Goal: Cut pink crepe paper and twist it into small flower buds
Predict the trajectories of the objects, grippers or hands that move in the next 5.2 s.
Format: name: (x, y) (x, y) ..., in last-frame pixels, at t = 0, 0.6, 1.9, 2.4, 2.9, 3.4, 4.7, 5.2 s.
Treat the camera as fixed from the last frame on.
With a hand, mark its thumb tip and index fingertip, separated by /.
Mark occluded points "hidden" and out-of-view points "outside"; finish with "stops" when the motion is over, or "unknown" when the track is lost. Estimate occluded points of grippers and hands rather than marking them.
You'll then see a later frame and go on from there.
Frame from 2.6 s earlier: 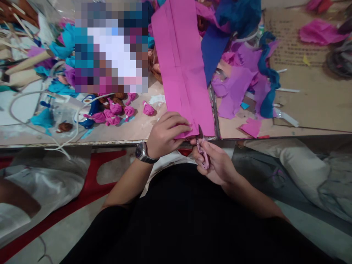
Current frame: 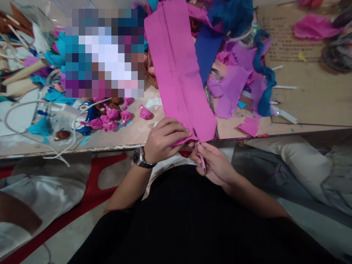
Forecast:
long pink crepe paper sheet: (177, 71) (176, 72) (176, 74) (176, 77) (176, 81) (177, 83) stops
left hand: (188, 141)/(193, 136) (187, 141)/(192, 136) (186, 145)/(190, 139) (187, 149)/(193, 143) (190, 154)/(193, 146) (189, 151)/(192, 133) (188, 151)/(192, 134) (186, 149)/(190, 135)
right hand: (195, 144)/(192, 149) (196, 144)/(191, 149) (195, 141)/(198, 157) (196, 140)/(199, 153) (195, 137)/(196, 149) stops

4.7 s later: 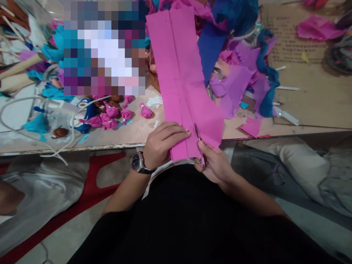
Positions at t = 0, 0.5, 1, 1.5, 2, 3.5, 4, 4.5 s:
long pink crepe paper sheet: (180, 84) (181, 83) (180, 84) (180, 85) (181, 88) (182, 91) stops
left hand: (190, 151)/(194, 134) (188, 150)/(193, 135) (187, 149)/(193, 136) (179, 132)/(192, 124) (179, 135)/(194, 126) (182, 139)/(193, 128) stops

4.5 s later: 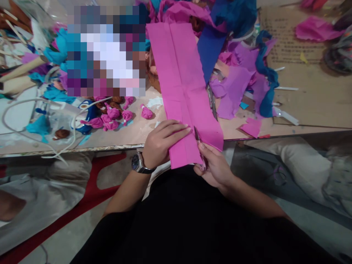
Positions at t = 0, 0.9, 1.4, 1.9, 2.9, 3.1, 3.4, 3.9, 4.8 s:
left hand: (182, 139)/(194, 129) (183, 140)/(195, 129) (183, 140)/(194, 129) (183, 140)/(195, 130) (184, 145)/(195, 133) (183, 144)/(195, 134) (183, 145)/(195, 134) (183, 144)/(195, 133) (185, 146)/(196, 134)

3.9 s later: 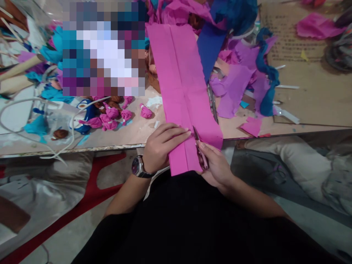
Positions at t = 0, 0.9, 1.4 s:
right hand: (198, 141)/(196, 151) (198, 143)/(196, 150) (199, 141)/(193, 144)

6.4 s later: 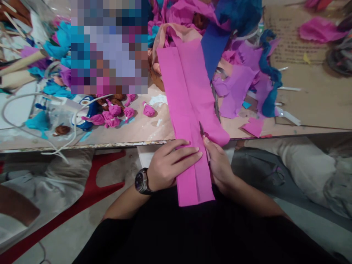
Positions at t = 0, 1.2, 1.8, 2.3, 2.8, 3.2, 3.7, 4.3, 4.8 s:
long pink crepe paper sheet: (190, 114) (191, 115) (190, 115) (192, 118) (191, 121) (192, 122) (191, 122) (193, 128) (191, 130)
left hand: (190, 165)/(203, 154) (190, 166)/(202, 155) (190, 166)/(202, 155) (191, 168)/(203, 158) (192, 174)/(204, 164) (193, 174)/(205, 165) (190, 173)/(205, 164) (193, 180)/(206, 174) (194, 184)/(206, 178)
right hand: (203, 135)/(194, 141) (203, 136)/(198, 143) (203, 137)/(197, 141) (203, 137)/(197, 142) (202, 136)/(196, 143) (202, 136)/(196, 143) (204, 136)/(199, 147) (203, 135)/(196, 144) unknown

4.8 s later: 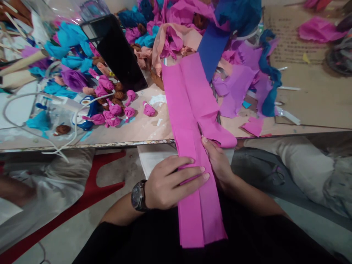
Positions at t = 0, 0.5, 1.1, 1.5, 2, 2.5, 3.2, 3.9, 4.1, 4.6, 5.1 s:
left hand: (194, 183)/(206, 176) (189, 152)/(199, 144) (191, 155)/(199, 144) (191, 154)/(199, 143) (192, 156)/(200, 145) (191, 155)/(200, 144) (192, 157)/(201, 146) (193, 162)/(202, 150) (194, 163)/(202, 152) stops

